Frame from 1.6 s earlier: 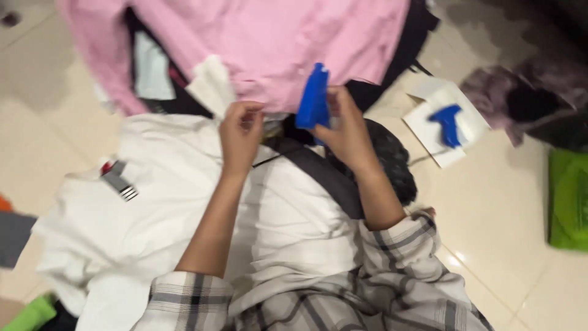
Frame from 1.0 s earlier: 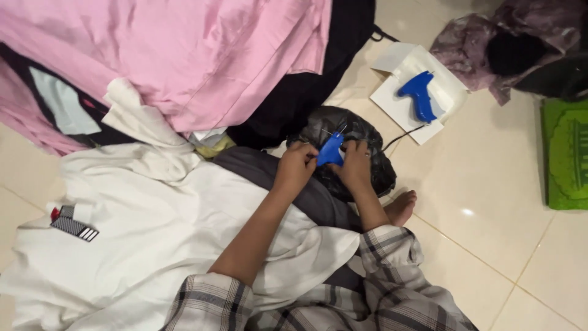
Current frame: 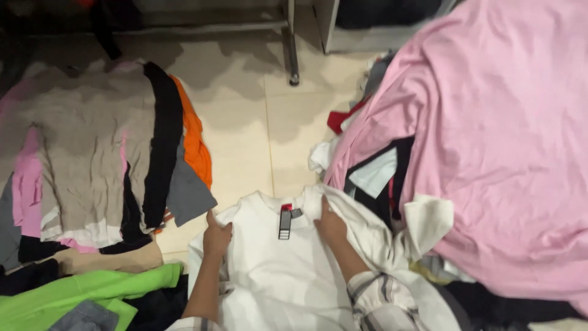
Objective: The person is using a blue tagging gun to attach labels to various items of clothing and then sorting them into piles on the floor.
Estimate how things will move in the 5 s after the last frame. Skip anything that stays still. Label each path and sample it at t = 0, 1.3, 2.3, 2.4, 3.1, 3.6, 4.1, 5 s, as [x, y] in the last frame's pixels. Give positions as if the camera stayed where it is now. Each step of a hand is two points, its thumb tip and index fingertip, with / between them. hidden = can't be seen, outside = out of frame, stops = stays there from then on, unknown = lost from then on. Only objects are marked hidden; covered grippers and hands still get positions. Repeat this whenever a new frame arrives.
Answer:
white sweatshirt: [289, 267] [285, 289] outside [587, 170] [526, 169] [465, 196] stops
beige long-sleeved top: [87, 147] [87, 147] [87, 147] [87, 147] [87, 147] [87, 147] [87, 147] outside
left hand: [229, 224]/[213, 212] [223, 219]/[221, 214] outside outside [553, 278]/[561, 241] [379, 225]/[365, 191] [133, 294]/[113, 288] [87, 299]/[83, 302]
right hand: [316, 219]/[325, 199] [312, 205]/[316, 197] outside outside outside [436, 158]/[448, 130] [193, 262]/[189, 237] [172, 293]/[175, 270]

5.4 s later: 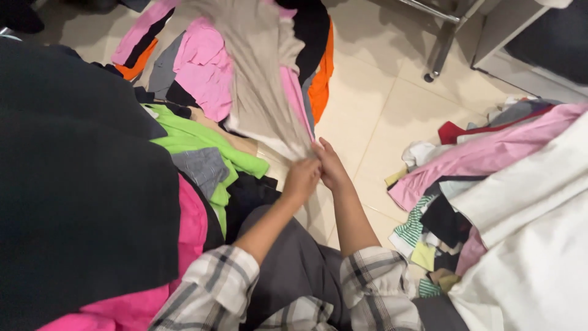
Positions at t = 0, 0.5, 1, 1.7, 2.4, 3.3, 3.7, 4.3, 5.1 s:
beige long-sleeved top: [262, 78] [275, 113] [272, 106] [382, 280] [316, 240] [323, 219] [327, 232] [324, 235] [335, 251]
pink long-sleeved top: [204, 69] [204, 69] [204, 69] [204, 69] [240, 67] [235, 72] [223, 84] stops
left hand: [318, 171]/[319, 169] [297, 178]/[297, 162] [279, 176]/[274, 162] outside [307, 147]/[308, 143] [243, 53]/[242, 48] [345, 188]/[343, 167] [335, 209]/[337, 190] [347, 256]/[352, 236]
right hand: [321, 143]/[321, 140] [352, 179]/[355, 167] [346, 190]/[354, 181] outside [352, 187]/[352, 174] [450, 197]/[466, 191] [373, 214]/[386, 197] [385, 228]/[395, 213] [397, 258]/[397, 239]

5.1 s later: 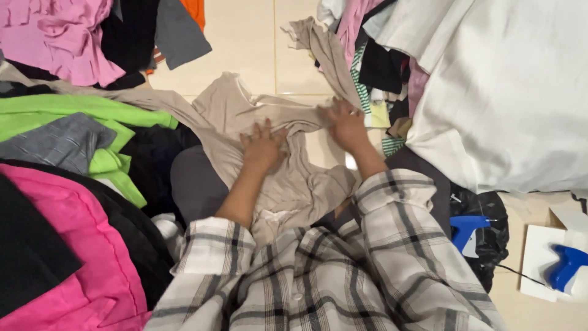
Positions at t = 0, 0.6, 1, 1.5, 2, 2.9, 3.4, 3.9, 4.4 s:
blue tagging gun: [467, 229] [467, 229] [467, 229] [467, 229] [464, 257] [521, 287] [529, 291] [527, 295] [538, 245]
beige long-sleeved top: [280, 156] [289, 165] [279, 172] [278, 146] stops
black and white striped tag: hidden hidden hidden hidden hidden [486, 278] [479, 274] [509, 287] [548, 222]
left hand: [283, 154]/[281, 133] [291, 145]/[282, 125] [300, 139]/[291, 122] [494, 206]/[512, 187] [463, 294]/[475, 283] [460, 277]/[474, 267] [459, 277]/[464, 264] [506, 273]/[510, 277] [531, 213]/[548, 221]
right hand: [332, 129]/[325, 111] [317, 153]/[310, 134] [332, 138]/[331, 114] outside [472, 286]/[505, 278] [550, 310]/[563, 300] [555, 311]/[565, 301] [559, 311]/[552, 294] [587, 263]/[566, 246]

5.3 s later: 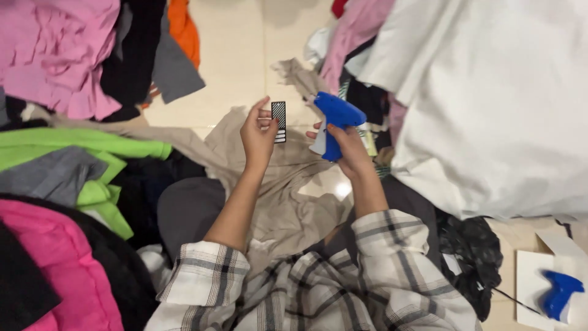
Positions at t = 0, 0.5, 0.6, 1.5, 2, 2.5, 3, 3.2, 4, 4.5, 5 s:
blue tagging gun: [336, 120] [301, 140] [301, 141] [306, 159] [311, 157] [308, 136] [310, 134] [307, 133] [307, 132] [301, 137] [302, 135]
beige long-sleeved top: [285, 188] [285, 188] [285, 188] [285, 188] [276, 187] [271, 177] stops
black and white striped tag: [278, 122] [284, 142] [285, 143] [295, 167] [298, 165] [293, 148] [295, 145] stops
left hand: [276, 122]/[268, 101] [273, 137]/[270, 122] [274, 137]/[271, 123] [289, 157]/[291, 144] [281, 130]/[280, 121] [284, 124]/[282, 110] [283, 118]/[279, 107] [282, 118]/[278, 106] [281, 118]/[277, 104] [282, 123]/[278, 119] [282, 123]/[281, 110]
right hand: [330, 124]/[326, 121] [291, 137]/[292, 142] [290, 137]/[293, 142] [298, 149]/[292, 157] [302, 155]/[302, 160] [301, 132]/[300, 138] [304, 131]/[303, 136] [301, 132]/[301, 136] [299, 131]/[299, 136] [288, 136]/[295, 120] [288, 132]/[294, 129]

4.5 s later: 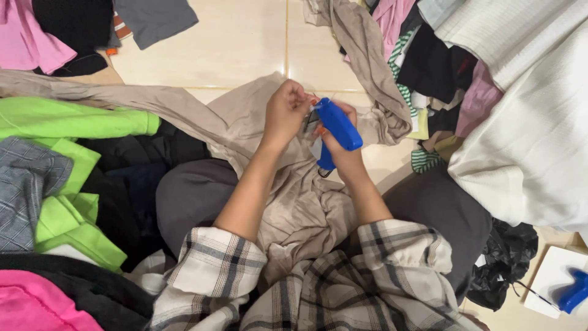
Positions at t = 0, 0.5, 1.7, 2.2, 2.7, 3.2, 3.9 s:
blue tagging gun: [335, 130] [337, 128] [337, 134] [342, 144] [391, 135] outside outside
black and white striped tag: [311, 120] [316, 116] [313, 114] [302, 103] [292, 97] [283, 91] [283, 91]
left hand: [308, 102]/[304, 96] [311, 106]/[312, 89] [309, 102]/[297, 97] [295, 91]/[289, 90] [326, 108]/[330, 100] [527, 266]/[537, 255] [391, 131]/[398, 123]
right hand: [320, 129]/[331, 106] [320, 124]/[328, 118] [320, 135]/[315, 128] [325, 143]/[321, 138] [361, 157]/[387, 122] [572, 301]/outside [528, 227]/[534, 217]

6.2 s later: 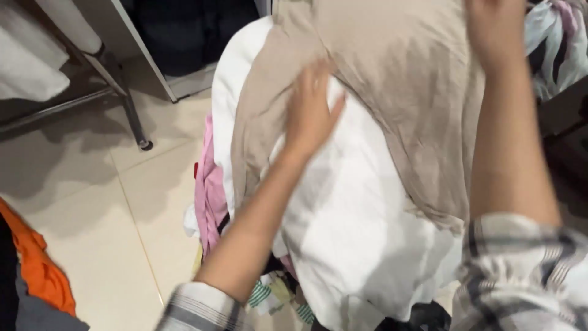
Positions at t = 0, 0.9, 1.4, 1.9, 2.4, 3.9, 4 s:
beige long-sleeved top: [404, 83] [352, 107] stops
left hand: [338, 90]/[325, 56] [192, 191]/[190, 183] [274, 207]/[274, 199] [77, 252]/[68, 240] outside outside outside

